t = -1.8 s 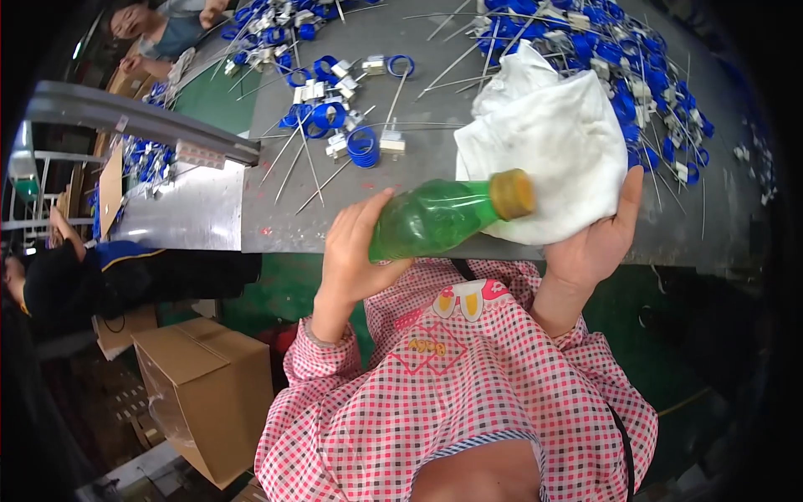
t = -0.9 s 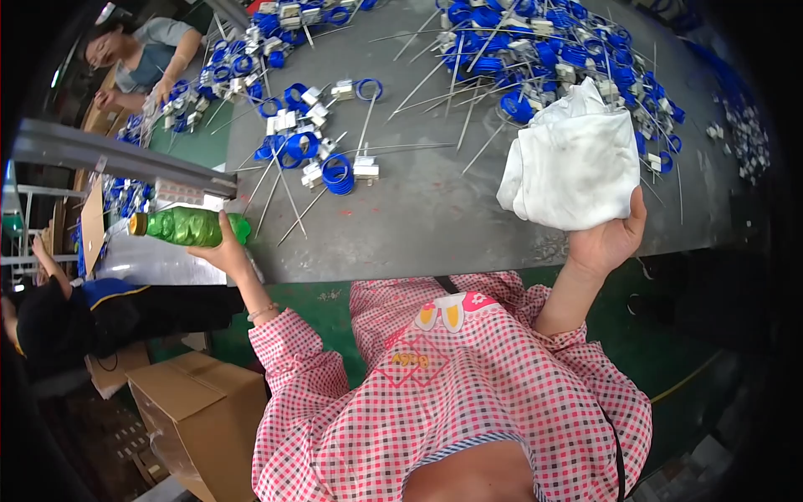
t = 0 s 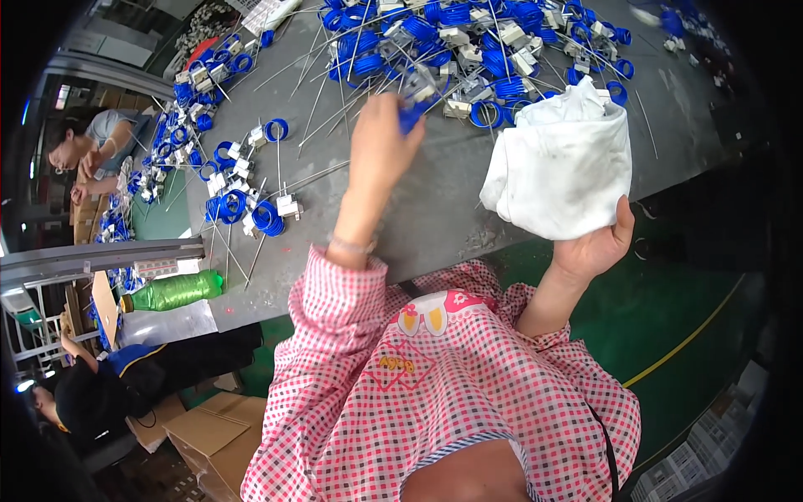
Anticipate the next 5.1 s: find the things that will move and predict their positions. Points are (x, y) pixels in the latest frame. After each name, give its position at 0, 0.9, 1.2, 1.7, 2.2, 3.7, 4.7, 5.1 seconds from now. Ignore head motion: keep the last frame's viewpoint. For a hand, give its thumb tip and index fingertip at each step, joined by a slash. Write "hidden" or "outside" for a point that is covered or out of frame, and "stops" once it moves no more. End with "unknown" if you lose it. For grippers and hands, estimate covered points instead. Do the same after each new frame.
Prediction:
white cloth: (560, 166) (492, 167) (443, 175) (472, 185) (382, 197) (363, 215) (431, 204) (407, 201)
thermostat with blue coil: (417, 95) (329, 208) (297, 232) (313, 222) (357, 238) (308, 203) (295, 210) (338, 208)
left hand: (415, 124)/(399, 102) (348, 224)/(328, 192) (315, 249)/(266, 226) (334, 245)/(283, 228) (385, 261)/(334, 229) (323, 239)/(300, 208) (281, 236)/(285, 198) (334, 234)/(324, 195)
right hand: (625, 201)/(607, 153) (551, 165)/(521, 130) (504, 168)/(473, 136) (507, 213)/(492, 152) (388, 236)/(381, 183) (363, 259)/(356, 213) (476, 199)/(456, 166) (419, 216)/(412, 173)

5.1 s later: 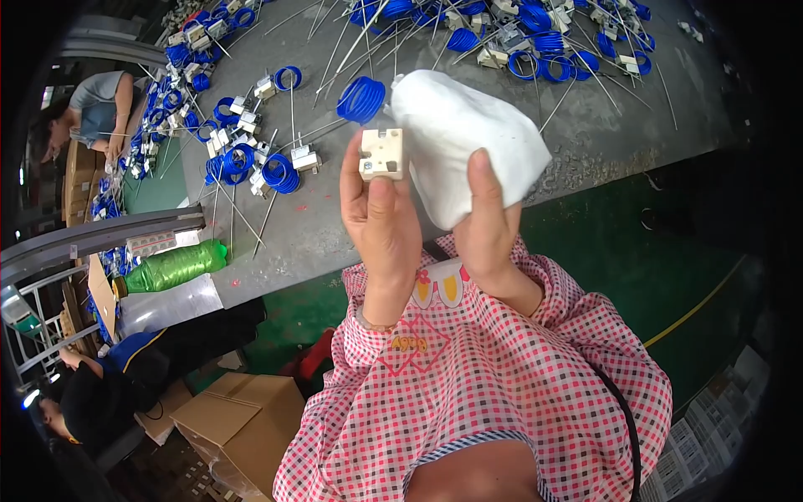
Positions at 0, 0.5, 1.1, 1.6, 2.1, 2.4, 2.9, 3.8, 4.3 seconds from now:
white cloth: (467, 141) (449, 151) (429, 133) (470, 151) (427, 130) (429, 124) (443, 126) (438, 135) (424, 132)
thermostat with blue coil: (380, 149) (377, 149) (368, 153) (326, 141) (352, 155) (373, 159) (382, 168) (372, 165) (381, 170)
left hand: (380, 176)/(361, 136) (404, 173)/(362, 142) (376, 171)/(352, 138) (317, 167)/(327, 129) (347, 176)/(356, 151) (378, 171)/(364, 155) (401, 175)/(374, 169) (389, 164)/(370, 163) (405, 171)/(377, 173)
right hand: (486, 155)/(468, 112) (444, 193)/(440, 131) (415, 182)/(415, 121) (499, 157)/(487, 109) (473, 173)/(434, 105) (417, 163)/(418, 130) (432, 160)/(436, 111) (444, 145)/(442, 100) (419, 157)/(421, 123)

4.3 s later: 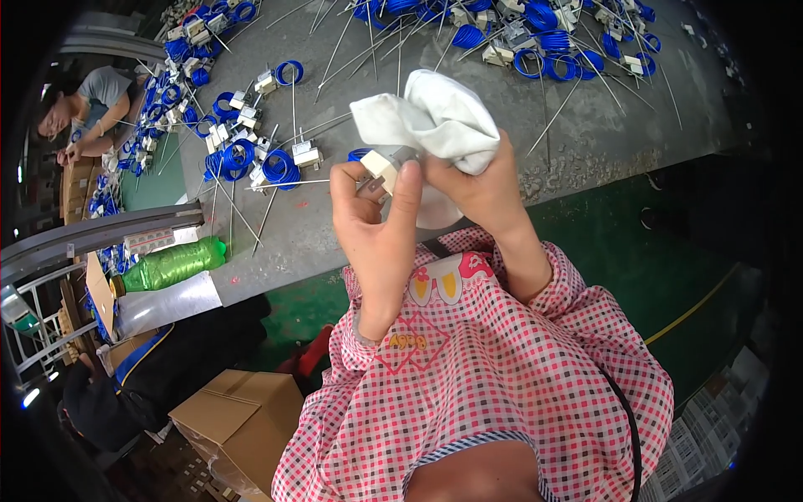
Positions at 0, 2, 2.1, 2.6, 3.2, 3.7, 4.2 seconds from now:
white cloth: (432, 129) (564, 134) (559, 139) (525, 168) (521, 130) (527, 87) (494, 111)
thermostat with blue coil: hidden hidden hidden outside outside (165, 188) (355, 176)
left hand: (413, 169)/(383, 170) outside outside outside outside (195, 168)/(130, 182) (384, 226)/(310, 176)
right hand: (427, 155)/(429, 120) (594, 140)/(593, 99) (592, 148)/(604, 104) (565, 137)/(518, 126) (567, 120)/(528, 97) (612, 117)/(575, 62) (485, 182)/(500, 94)

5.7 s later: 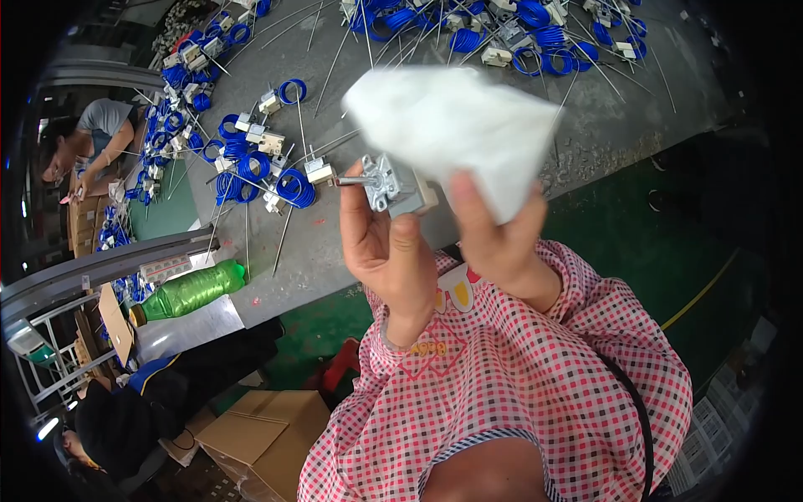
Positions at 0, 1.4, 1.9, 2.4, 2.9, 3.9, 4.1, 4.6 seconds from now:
white cloth: (459, 129) (452, 177) (458, 136) (485, 139) (503, 136) (482, 142) (521, 131) (546, 108)
thermostat with blue coil: (395, 186) (390, 127) (379, 164) (380, 151) (363, 152) (394, 197) (356, 188) (391, 179)
left hand: (399, 212)/(345, 165) (387, 180)/(357, 149) (387, 186)/(361, 151) (383, 171)/(353, 156) (334, 175)/(340, 135) (368, 214)/(354, 144) (313, 198)/(331, 137) (374, 209)/(364, 149)
right hand: (466, 174)/(466, 126) (489, 198)/(487, 157) (460, 183)/(466, 138) (490, 185)/(504, 118) (567, 117)/(545, 95) (544, 98)/(507, 83) (587, 91)/(552, 73) (589, 108)/(569, 88)

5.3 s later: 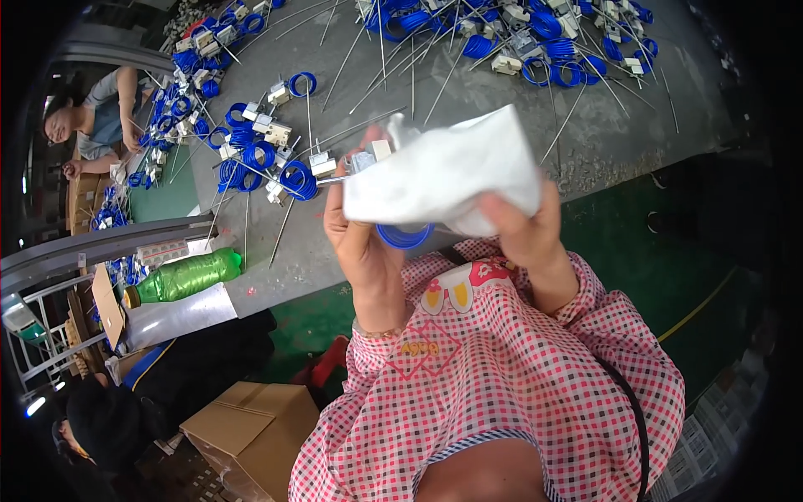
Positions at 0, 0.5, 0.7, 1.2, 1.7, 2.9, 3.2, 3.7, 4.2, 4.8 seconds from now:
white cloth: (449, 173) (433, 157) (444, 165) (449, 150) (492, 131) (487, 136) (488, 165) (474, 178) (475, 164) (462, 146)
thermostat with blue coil: (375, 161) (390, 188) (405, 212) (394, 183) (398, 178) (430, 152) (433, 161) (428, 180) (405, 176) (432, 184)
left hand: (372, 193)/(357, 149) (391, 199)/(374, 153) (387, 191)/(370, 150) (393, 200)/(372, 152) (390, 195)/(374, 148) (442, 165)/(456, 156) (458, 179)/(471, 167) (431, 194)/(406, 136) (416, 186)/(373, 133) (439, 196)/(415, 154)
right hand: (486, 186)/(470, 171) (432, 206)/(432, 177) (468, 202)/(461, 173) (443, 204)/(450, 166) (501, 157)/(491, 127) (552, 169)/(499, 130) (486, 168)/(474, 132) (479, 170)/(466, 133) (502, 143)/(471, 131) (470, 166)/(457, 141)

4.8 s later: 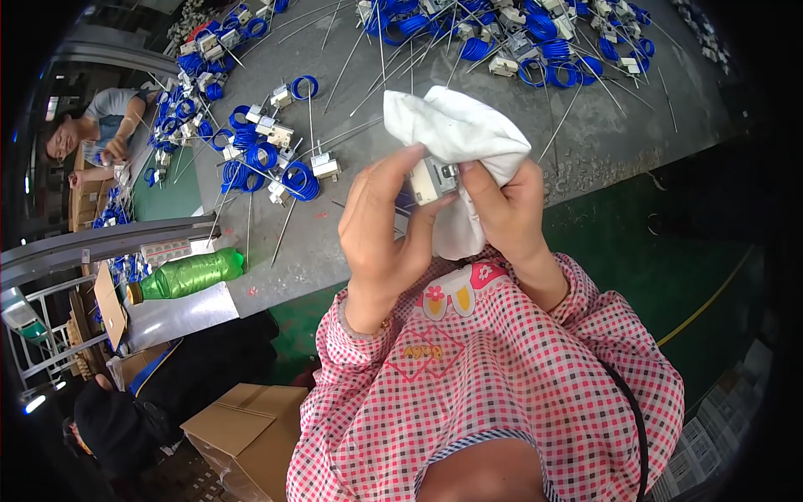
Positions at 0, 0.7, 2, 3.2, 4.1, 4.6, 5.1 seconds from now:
white cloth: (458, 144) (455, 149) (461, 152) (459, 153) (637, 138) (635, 128) (639, 138)
thermostat with blue coil: (429, 181) (429, 183) (422, 178) (418, 179) (126, 120) hidden hidden
left hand: (437, 193)/(413, 152) (431, 193)/(411, 158) (430, 190)/(406, 155) (428, 191)/(404, 160) (150, 102)/(127, 106) (363, 41)/(356, 33) outside
right hand: (466, 163)/(453, 139) (459, 165)/(445, 143) (464, 167)/(458, 130) (469, 165)/(468, 112) (690, 168)/(660, 115) (690, 171)/(657, 98) (695, 167)/(663, 107)

